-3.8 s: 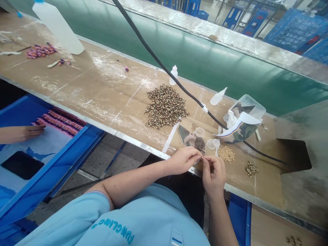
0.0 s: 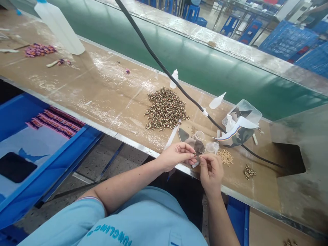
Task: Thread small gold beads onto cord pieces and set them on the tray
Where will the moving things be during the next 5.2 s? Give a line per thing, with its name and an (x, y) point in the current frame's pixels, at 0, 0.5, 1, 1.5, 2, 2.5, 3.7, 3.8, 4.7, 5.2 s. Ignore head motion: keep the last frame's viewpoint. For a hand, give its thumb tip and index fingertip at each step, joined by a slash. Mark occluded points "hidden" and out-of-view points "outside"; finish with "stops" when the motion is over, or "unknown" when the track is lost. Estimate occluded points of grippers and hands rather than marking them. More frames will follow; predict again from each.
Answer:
small gold bead: (197, 156) (196, 156) (196, 156) (195, 155) (195, 156) (194, 155) (195, 158) (195, 157) (237, 167) hidden
dark brown and gold piece: (195, 154) (195, 155) (195, 155) (194, 155) (195, 156) (194, 155) (194, 158) (195, 157) (237, 167) hidden
right hand: (202, 158)/(200, 159) (201, 157)/(198, 158) (199, 158)/(197, 158) (199, 158)/(196, 157) (199, 158)/(197, 158) (198, 158)/(196, 158) (198, 161)/(196, 158) (198, 161)/(196, 159) (243, 170)/(239, 170) (236, 167)/(235, 167)

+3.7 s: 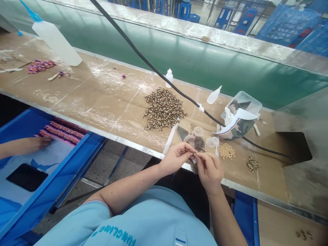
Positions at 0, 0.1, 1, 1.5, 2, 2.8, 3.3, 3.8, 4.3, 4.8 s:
small gold bead: (195, 154) (195, 153) (240, 160) hidden hidden hidden hidden hidden hidden hidden
dark brown and gold piece: (195, 154) (195, 153) (240, 160) hidden hidden hidden hidden hidden hidden hidden
small gold bead: hidden hidden hidden hidden hidden (230, 159) (228, 157) (203, 155) (200, 150) (197, 153)
left hand: (197, 153)/(194, 153) (197, 153)/(194, 153) (201, 155)/(197, 154) (201, 155)/(197, 154) (200, 156)/(197, 154) (201, 156)/(197, 154) (202, 156)/(197, 156) (207, 159)/(198, 156) (202, 155)/(194, 152) (197, 147)/(192, 150)
right hand: (198, 157)/(197, 154) (198, 157)/(197, 155) (246, 163)/(243, 163) (239, 160)/(238, 160) (244, 161)/(243, 162) (232, 158)/(230, 162) (230, 158)/(228, 161) (204, 156)/(200, 155) (202, 156)/(197, 150) (199, 159)/(194, 155)

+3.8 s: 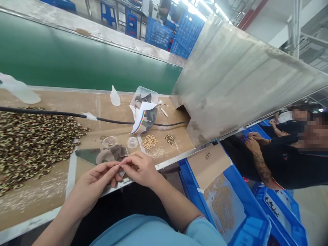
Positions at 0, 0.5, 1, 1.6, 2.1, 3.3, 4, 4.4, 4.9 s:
thin metal pin: (120, 165) (111, 165) (106, 166) (110, 169) (115, 171) (117, 168) stops
small gold bead: (121, 164) (115, 163) (116, 167) (120, 166) (116, 170) (117, 168) stops
left hand: (121, 168)/(121, 168) (109, 170)/(109, 170) (101, 166)/(105, 170) (105, 170)/(112, 170) (113, 171)/(119, 171) (115, 168)/(118, 169) stops
right hand: (120, 166)/(119, 166) (117, 168)/(114, 164) (119, 172)/(114, 171) (123, 167)/(121, 168) stops

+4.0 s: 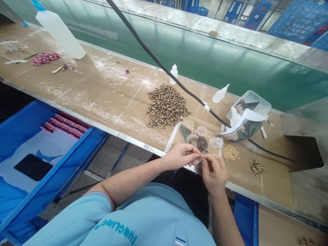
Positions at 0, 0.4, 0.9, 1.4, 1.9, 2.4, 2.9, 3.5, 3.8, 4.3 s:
thin metal pin: (200, 155) (200, 155) (201, 155) (202, 156) (205, 154) (216, 150) (223, 144) (219, 142) stops
small gold bead: (200, 155) (200, 155) (201, 155) (201, 155) (203, 153) (217, 147) (221, 144) (218, 142) stops
dark brown and gold piece: hidden hidden hidden hidden hidden (167, 126) (198, 152) stops
left hand: (202, 155)/(200, 157) (202, 155)/(200, 157) (200, 155)/(200, 157) (196, 156)/(198, 158) (160, 128)/(164, 129) (164, 129)/(169, 131) (200, 155)/(199, 152) stops
right hand: (204, 158)/(201, 156) (204, 158)/(201, 157) (204, 158)/(201, 157) (206, 158)/(204, 157) (205, 157)/(205, 157) (215, 152)/(213, 153) (225, 147)/(225, 149) (222, 144)/(222, 144) stops

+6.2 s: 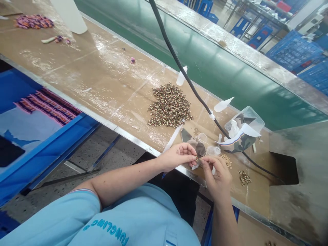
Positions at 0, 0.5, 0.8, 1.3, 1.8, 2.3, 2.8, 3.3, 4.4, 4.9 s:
thin metal pin: (200, 159) (199, 159) (199, 159) (199, 159) (199, 159) (199, 162) (200, 163) (202, 165) (202, 169) (206, 172)
left hand: (201, 157)/(194, 155) (201, 158)/(194, 155) (201, 158)/(193, 155) (202, 157)/(194, 155) (202, 158)/(194, 156) (201, 162)/(197, 160) (202, 163)/(196, 162) (202, 166)/(199, 161) (204, 170)/(195, 162) (209, 171)/(200, 165)
right hand: (203, 160)/(201, 161) (202, 161)/(200, 160) (201, 161)/(199, 159) (202, 161)/(200, 160) (202, 163)/(201, 161) (201, 164)/(200, 163) (201, 166)/(201, 164) (225, 172)/(223, 174) (220, 168)/(218, 169) (224, 172)/(221, 172)

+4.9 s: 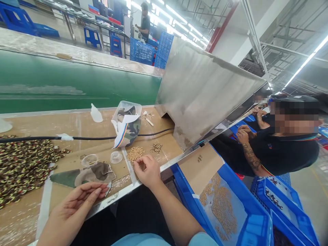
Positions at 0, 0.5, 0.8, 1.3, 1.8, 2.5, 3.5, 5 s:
thin metal pin: (108, 188) (109, 189) (106, 191) (104, 190) (100, 194) (96, 184) stops
small gold bead: hidden hidden hidden hidden (134, 162) (103, 182) (95, 183) (97, 184)
left hand: (102, 187)/(103, 187) (103, 190)/(102, 186) (101, 193)/(101, 186) (97, 194)/(101, 188) (96, 196)/(102, 194) (93, 188)/(102, 185) (92, 183)/(99, 185) (95, 184)/(101, 185)
right hand: (136, 163)/(136, 164) (137, 163)/(137, 165) (137, 163)/(137, 165) (138, 163)/(138, 165) (136, 162)/(136, 167) (105, 183)/(106, 185) (103, 182)/(98, 182) (101, 184)/(99, 185)

